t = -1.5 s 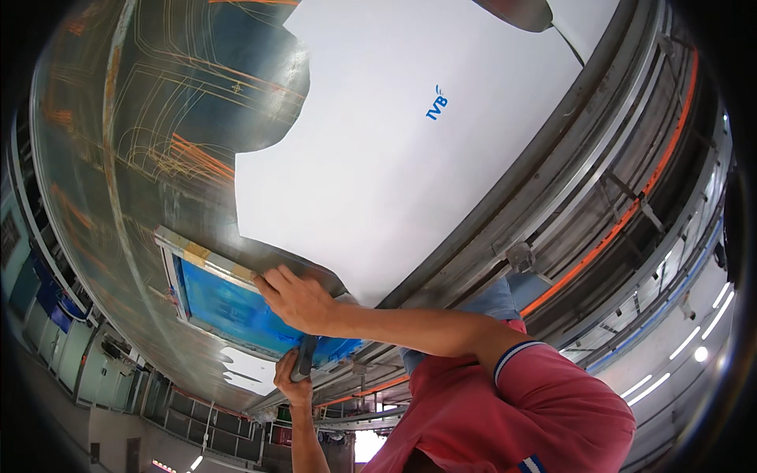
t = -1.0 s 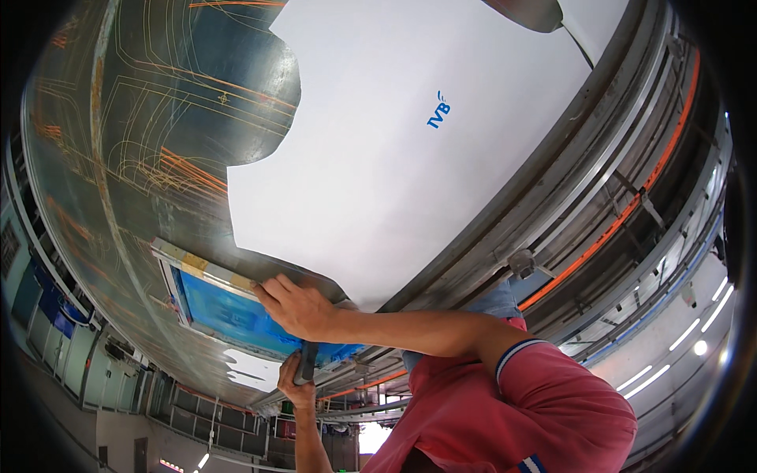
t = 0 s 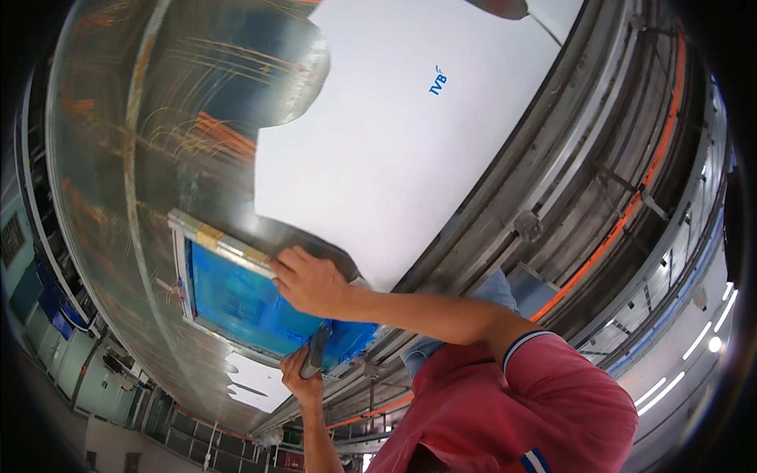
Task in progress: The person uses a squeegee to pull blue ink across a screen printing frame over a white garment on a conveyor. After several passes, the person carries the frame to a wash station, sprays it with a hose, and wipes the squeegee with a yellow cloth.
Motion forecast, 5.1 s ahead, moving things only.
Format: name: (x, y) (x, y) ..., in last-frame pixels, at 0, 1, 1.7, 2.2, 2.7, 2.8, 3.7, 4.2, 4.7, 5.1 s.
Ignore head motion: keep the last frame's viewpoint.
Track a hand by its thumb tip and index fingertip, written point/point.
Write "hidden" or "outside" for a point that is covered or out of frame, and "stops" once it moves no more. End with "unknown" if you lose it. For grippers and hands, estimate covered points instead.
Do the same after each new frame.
blue screen printing frame: (260, 303) (276, 305) (276, 305) (276, 305) (263, 314) (260, 323) (257, 355) stops
gray squeegee with blue ink: (316, 351) (331, 327) (285, 303) (334, 325) (311, 350) (303, 357) (289, 370) stops
left hand: (313, 358)/(304, 346) (321, 332)/(319, 322) (288, 316)/(289, 305) (327, 336)/(323, 324) (311, 360)/(305, 349) (302, 366)/(296, 356) (285, 374)/(285, 369) stops
right hand: (281, 280)/(275, 262) (338, 323)/(325, 320) (305, 305)/(292, 301) (300, 289)/(290, 250) (266, 288)/(248, 270) (263, 303)/(246, 286) (252, 357)/(241, 344) (293, 375)/(283, 374) (291, 376)/(285, 373) (291, 373)/(279, 370)

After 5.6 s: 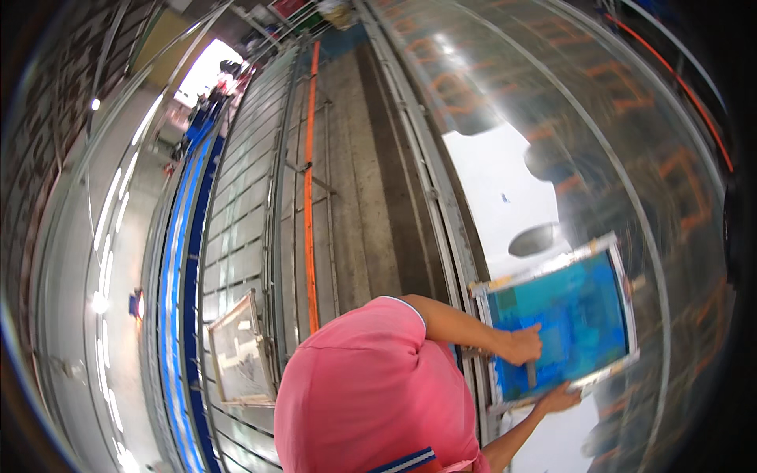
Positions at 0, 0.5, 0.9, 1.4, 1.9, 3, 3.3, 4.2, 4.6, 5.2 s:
blue screen printing frame: (556, 325) (546, 238) (538, 220) (530, 209) (539, 203) (537, 190) (538, 192) (526, 195) stops
gray squeegee with blue ink: (531, 367) (518, 267) (515, 247) (507, 229) (495, 216) (485, 184) (484, 188) (524, 213) (530, 211) (525, 215)
left hand: (517, 356)/(520, 355) (504, 259)/(507, 260) (500, 240)/(502, 240) (492, 222)/(496, 221) (487, 202)/(502, 208) (484, 182)/(493, 182) (483, 185)/(492, 187) (515, 202)/(522, 209) (519, 199)/(524, 206) (513, 205)/(517, 209)
right hand: (570, 380)/(580, 390) (567, 293)/(580, 304) (561, 267)/(575, 279) (553, 258)/(569, 273) (548, 244)/(562, 257) (544, 230)/(561, 239) (546, 231)/(559, 240) (519, 227)/(529, 220) (526, 226)/(535, 221) (522, 228)/(529, 223)

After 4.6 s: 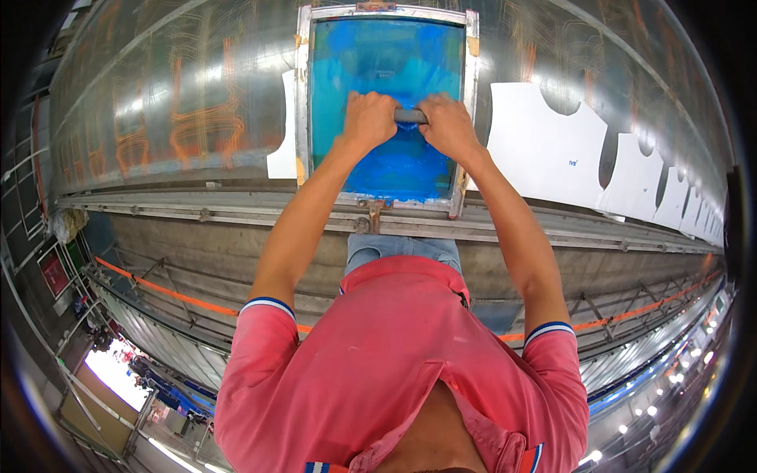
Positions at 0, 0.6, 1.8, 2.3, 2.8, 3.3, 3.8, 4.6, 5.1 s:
blue screen printing frame: (386, 109) (386, 109) (480, 130) (647, 266) (628, 342) (658, 334) (683, 315) (705, 288) (702, 292)
gray squeegee with blue ink: (408, 116) (409, 124) (435, 196) (636, 256) (643, 316) (668, 316) (690, 303) (708, 279) (707, 283)
left hand: (386, 120)/(396, 117) (390, 132)/(396, 129) (431, 216)/(421, 193) (641, 272)/(634, 241) (644, 316)/(644, 313) (670, 315)/(670, 312) (691, 304)/(691, 300) (709, 280)/(708, 278) (708, 282)/(707, 281)
right hand: (424, 132)/(424, 118) (424, 138)/(424, 126) (507, 188)/(527, 159) (616, 307)/(628, 295) (596, 368)/(596, 363) (631, 355)/(629, 352) (660, 340)/(657, 338) (694, 310)/(692, 308) (689, 313)/(688, 311)

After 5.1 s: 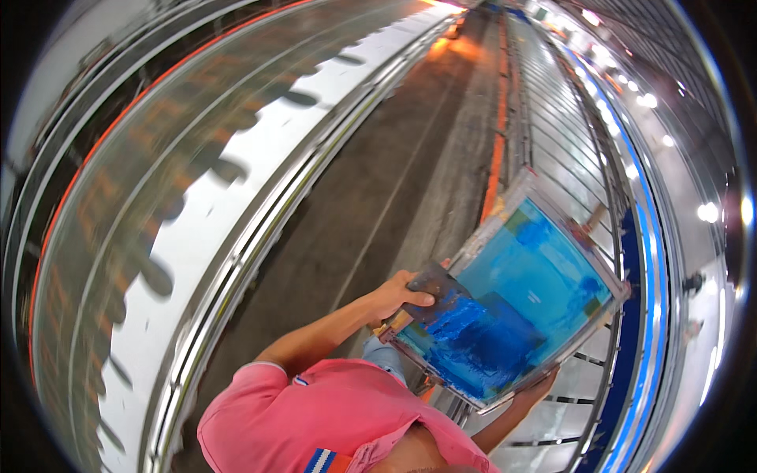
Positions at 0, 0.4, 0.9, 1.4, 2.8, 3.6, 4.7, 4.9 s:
blue screen printing frame: (506, 298) (485, 134) (521, 92) (508, 43) (508, 21) (503, 13) (505, 8) (511, 10)
gray squeegee with blue ink: (442, 303) (429, 135) (480, 73) (486, 32) (494, 13) (494, 11) (497, 5) (501, 7)
left hand: (432, 305)/(442, 294) (428, 127)/(420, 121) (479, 68)/(479, 71) (484, 31)/(485, 31) (493, 10)/(493, 13) (494, 10)/(493, 11) (497, 4)/(496, 5) (500, 6)/(500, 7)
right hand: (560, 369)/(554, 356) (542, 178)/(532, 180) (555, 133)/(546, 135) (535, 74)/(528, 74) (525, 37)/(524, 40) (518, 22)/(517, 23) (516, 15)/(514, 16) (521, 17)/(519, 17)

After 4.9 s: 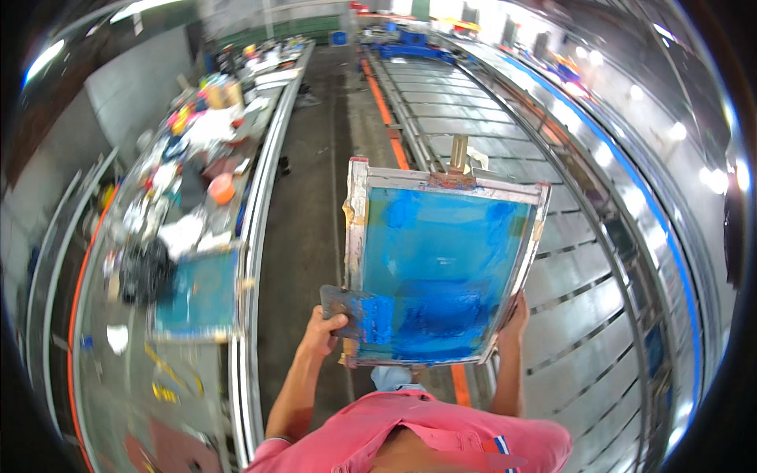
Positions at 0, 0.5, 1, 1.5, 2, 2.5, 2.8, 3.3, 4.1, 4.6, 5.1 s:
blue screen printing frame: (440, 270) (328, 129) (359, 78) (335, 57) (342, 43) (325, 35) (324, 32) (342, 28) (305, 37) (294, 52) (281, 50)
gray squeegee with blue ink: (356, 315) (291, 157) (327, 89) (313, 63) (324, 47) (313, 40) (315, 37) (333, 27) (306, 35) (293, 52) (281, 50)
left hand: (344, 320)/(348, 303) (286, 154)/(287, 156) (322, 88)/(325, 89) (309, 61)/(310, 65) (321, 46)/(322, 47) (311, 39)/(309, 40) (313, 36)/(311, 38) (331, 27)/(331, 28) (306, 36)/(305, 37) (293, 51)/(292, 53) (283, 48)/(282, 49)
right hand: (522, 291)/(511, 302) (396, 132)/(392, 143) (404, 88)/(399, 91) (368, 61)/(365, 65) (368, 46)/(366, 49) (347, 36)/(346, 38) (345, 33)/(344, 35) (358, 31)/(356, 33) (335, 41)/(335, 42) (315, 37)/(316, 37) (304, 45)/(305, 45)

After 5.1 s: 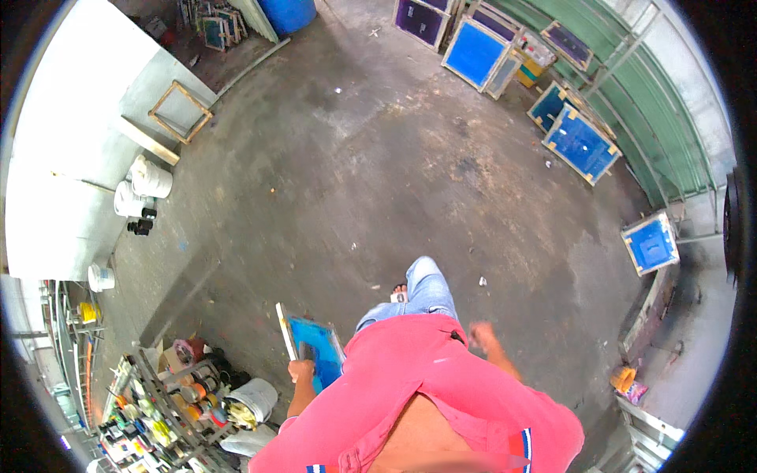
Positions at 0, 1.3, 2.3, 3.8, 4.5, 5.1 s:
blue screen printing frame: (312, 345) outside outside outside stops
gray squeegee with blue ink: (305, 355) outside outside outside outside outside
yellow hose: hidden (309, 0) (309, 0) (309, 0) outside outside
left hand: (312, 364)/(304, 365) outside outside outside outside outside
right hand: (469, 335)/(474, 334) (435, 23)/(432, 25) outside outside outside outside

